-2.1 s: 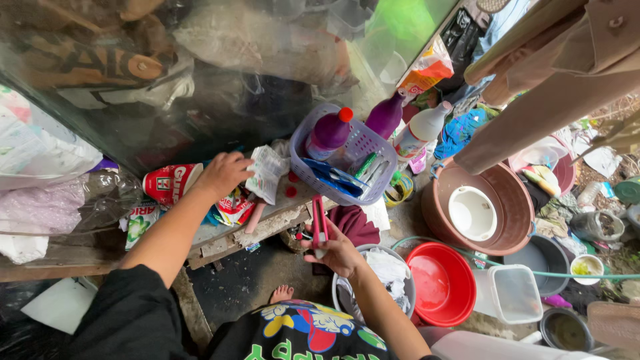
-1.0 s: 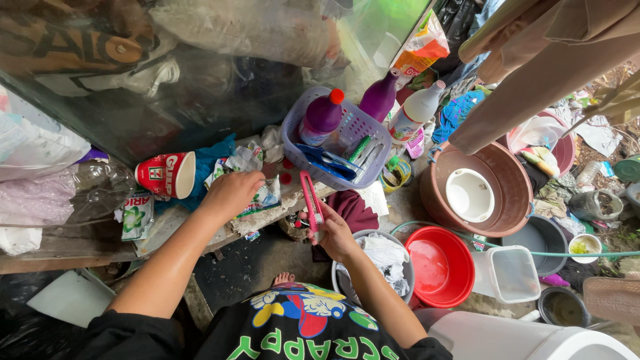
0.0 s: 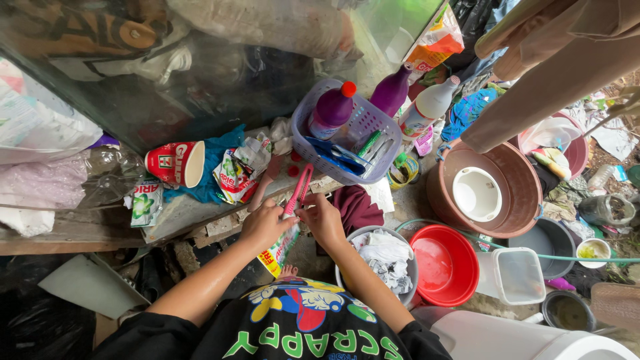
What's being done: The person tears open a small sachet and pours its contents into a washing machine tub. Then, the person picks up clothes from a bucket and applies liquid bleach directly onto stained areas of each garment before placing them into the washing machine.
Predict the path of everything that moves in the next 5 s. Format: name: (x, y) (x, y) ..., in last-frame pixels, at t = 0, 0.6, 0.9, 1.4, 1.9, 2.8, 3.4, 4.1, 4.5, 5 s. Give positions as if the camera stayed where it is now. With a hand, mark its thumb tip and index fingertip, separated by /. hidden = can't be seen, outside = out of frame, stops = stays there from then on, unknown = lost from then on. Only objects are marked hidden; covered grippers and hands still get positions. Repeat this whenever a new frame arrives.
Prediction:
pink utility knife: (298, 192) (294, 193) (299, 193) (311, 209) (310, 208) (294, 204) (302, 203) (271, 175) (242, 169) (241, 166)
green and white detergent sachet: (279, 248) (266, 252) (268, 248) (250, 223) (268, 207) (271, 209) (253, 200) (222, 196) (227, 200) (252, 197)
left hand: (297, 221)/(279, 217) (290, 224)/(277, 219) (288, 224)/(274, 218) (263, 206)/(258, 197) (276, 195)/(274, 192) (275, 188)/(272, 187) (251, 189)/(247, 187) (218, 201)/(212, 200) (220, 194)/(215, 193) (249, 194)/(243, 194)
right hand: (299, 213)/(307, 200) (294, 213)/(296, 205) (293, 202)/(294, 190) (315, 221)/(308, 203) (318, 222)/(312, 200) (307, 233)/(304, 201) (309, 207)/(302, 213) (276, 175)/(268, 181) (248, 175)/(247, 161) (262, 190)/(263, 183)

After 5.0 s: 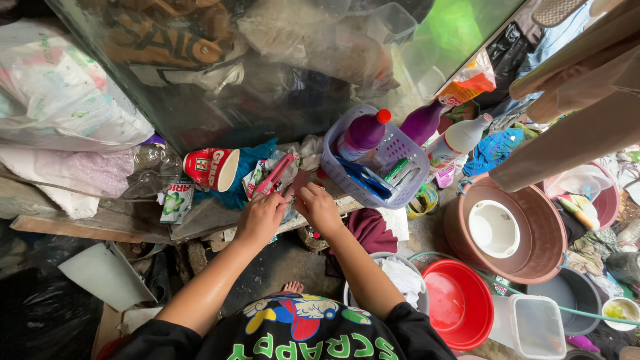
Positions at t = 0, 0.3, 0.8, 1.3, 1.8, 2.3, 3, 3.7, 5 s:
green and white detergent sachet: (286, 209) (293, 202) (276, 209) (294, 205) (459, 299) outside outside outside outside
left hand: (284, 205)/(279, 205) (285, 202)/(281, 201) (266, 205)/(262, 203) (292, 205)/(290, 201) (483, 303)/(488, 302) outside outside outside outside
right hand: (297, 203)/(299, 196) (310, 183)/(307, 181) (317, 173)/(314, 173) (309, 184)/(300, 191) (441, 288)/(431, 283) outside outside outside outside

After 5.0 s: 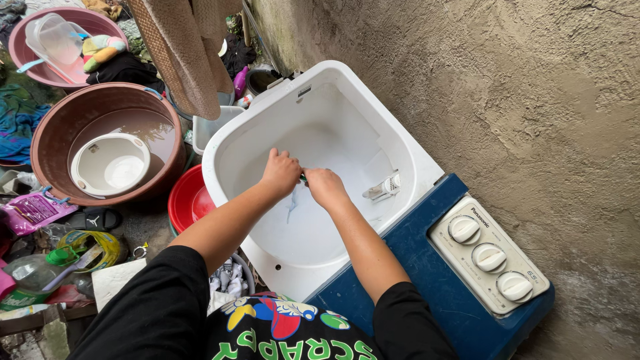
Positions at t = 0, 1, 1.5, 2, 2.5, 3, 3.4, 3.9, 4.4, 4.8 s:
green and white detergent sachet: (303, 178) (302, 177) (301, 180) (301, 179) (314, 162) hidden hidden hidden hidden hidden
white washing machine timer knob: (464, 229) (464, 229) (464, 229) (464, 229) (464, 229) (464, 229) (464, 229) (479, 206) (478, 207) (470, 203)
left hand: (295, 180)/(293, 178) (283, 181)/(287, 184) (282, 185)/(285, 185) (281, 182)/(283, 187) (289, 157)/(302, 150) (294, 175)/(298, 166) (355, 197)/(355, 194) (410, 232)/(416, 222) (407, 245)/(418, 231) (403, 243)/(412, 231)
right hand: (313, 181)/(307, 179) (317, 179)/(310, 180) (316, 180)/(307, 181) (315, 178)/(311, 180) (340, 168)/(338, 162) (331, 175)/(335, 175) (429, 192)/(428, 179) (453, 212)/(457, 199) (455, 206)/(464, 197) (451, 198)/(461, 197)

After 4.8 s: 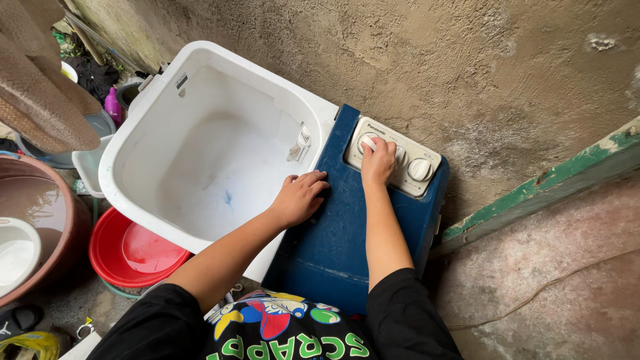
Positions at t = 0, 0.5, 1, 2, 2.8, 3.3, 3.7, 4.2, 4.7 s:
white washing machine timer knob: (369, 144) (374, 142) (319, 148) stops
bunch of grey, white and black socks: hidden hidden (178, 271) (178, 271) (178, 271) (178, 262) (181, 260) (179, 267) (146, 284)
grey checkered cloth: hidden hidden hidden (204, 287) (204, 287) (183, 297) (158, 309) (140, 313) (140, 313)
left hand: (319, 201)/(326, 186) (286, 194)/(292, 176) (103, 270)/(96, 257) (151, 342)/(151, 329) (184, 308)/(187, 294) (164, 317)/(152, 308) (190, 312)/(192, 295) (188, 314)/(182, 299) (158, 313)/(154, 288)
right hand: (364, 146)/(373, 142) (346, 143)/(362, 127) (130, 239)/(126, 231) (196, 293)/(188, 269) (180, 272)/(181, 254) (186, 262)/(188, 260) (188, 283)/(185, 257) (194, 256)/(190, 255) (163, 263)/(154, 274)

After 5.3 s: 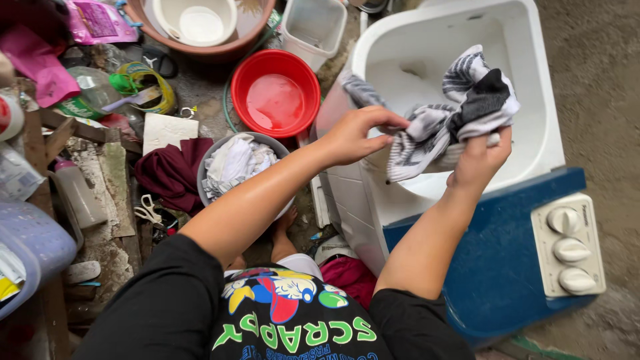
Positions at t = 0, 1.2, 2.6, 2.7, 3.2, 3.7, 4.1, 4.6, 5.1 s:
grey checkered cloth: (217, 188) (236, 200) (251, 184) (243, 195) (424, 139) (408, 107) hidden hidden hidden
cream white sock: (226, 155) (226, 155) (226, 155) (226, 155) (226, 155) (226, 155) (226, 155) (243, 174) (272, 205)
left hand: (388, 143)/(406, 125) (223, 212)/(217, 203) (250, 209)/(256, 206) (223, 186)/(227, 179) (310, 188)/(315, 158) (260, 191)/(259, 172) (227, 210)/(225, 197) (226, 214)/(222, 204) (261, 204)/(269, 200)
right hand: (481, 117)/(487, 105) (248, 218)/(250, 206) (259, 209)/(260, 177) (257, 196)/(256, 185) (445, 153)/(485, 138) (335, 135)/(337, 120) (247, 181)/(244, 170) (239, 187)/(239, 188) (267, 203)/(267, 187)

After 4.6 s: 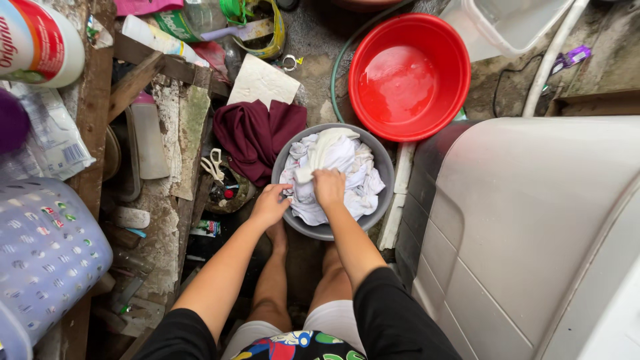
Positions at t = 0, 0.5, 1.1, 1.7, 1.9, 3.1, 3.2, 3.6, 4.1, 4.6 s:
cream white sock: (322, 155) (346, 218) outside hidden hidden hidden hidden hidden hidden hidden
stained white sock: hidden hidden hidden (376, 227) (355, 220) (263, 217) (245, 211) (189, 222) (175, 218) (183, 221)
white bleach bottle: (36, 42) (36, 42) (36, 42) (36, 42) (36, 42) (36, 42) (36, 42) outside outside outside
left hand: (290, 200)/(291, 186) (338, 219)/(348, 216) outside (367, 218)/(370, 201) (344, 226)/(346, 211) (270, 227)/(273, 203) (251, 224)/(255, 199) (186, 217)/(188, 188) (179, 223)/(187, 197) (183, 224)/(186, 193)
right hand: (316, 176)/(315, 175) (350, 228)/(359, 211) outside (409, 214)/(420, 200) (377, 211)/(390, 208) (326, 227)/(335, 215) (268, 204)/(285, 172) (71, 45)/outside outside (23, 3)/outside

